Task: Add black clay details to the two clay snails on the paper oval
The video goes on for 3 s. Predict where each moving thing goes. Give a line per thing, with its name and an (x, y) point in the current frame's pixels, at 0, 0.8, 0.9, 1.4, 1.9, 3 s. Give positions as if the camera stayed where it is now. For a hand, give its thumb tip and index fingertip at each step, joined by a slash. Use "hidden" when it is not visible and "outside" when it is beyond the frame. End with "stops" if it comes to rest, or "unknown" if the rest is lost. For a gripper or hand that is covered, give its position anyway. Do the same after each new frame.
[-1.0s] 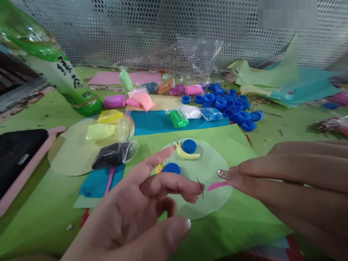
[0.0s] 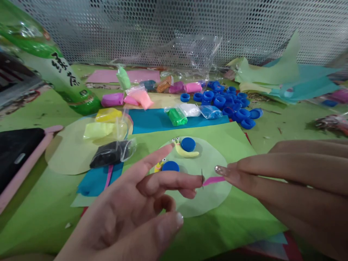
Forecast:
pink plastic sculpting tool: (216, 180) (217, 173) (217, 174) (220, 174) (218, 173) (216, 166)
thin black clay strip: (202, 178) (206, 170) (208, 170) (214, 173) (212, 172) hidden
left hand: (167, 165)/(174, 138) (170, 157)/(174, 132) (166, 158)/(171, 132) (145, 205)/(156, 149) (135, 188)/(155, 147) (158, 165)/(166, 147)

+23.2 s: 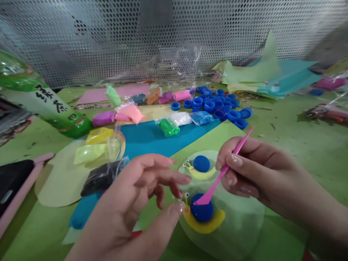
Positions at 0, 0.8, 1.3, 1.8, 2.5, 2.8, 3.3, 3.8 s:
pink plastic sculpting tool: (224, 170) (221, 181) (222, 182) (225, 181) (221, 185) (219, 185) stops
right hand: (220, 153)/(220, 169) (215, 185)/(222, 182) (215, 184)/(221, 184) (220, 175)/(224, 184) (214, 179)/(215, 187) (210, 182)/(216, 188) (211, 176)/(216, 186) (211, 195)/(217, 189)

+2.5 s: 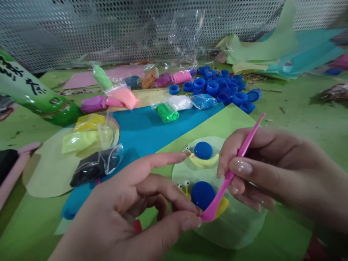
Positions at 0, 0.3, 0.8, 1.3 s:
left hand: (180, 215)/(173, 163) (168, 186)/(173, 154) (215, 236)/(199, 162) (186, 227)/(175, 159)
right hand: (222, 166)/(222, 175) (217, 169)/(224, 177) (219, 162)/(224, 173) (218, 185)/(225, 178)

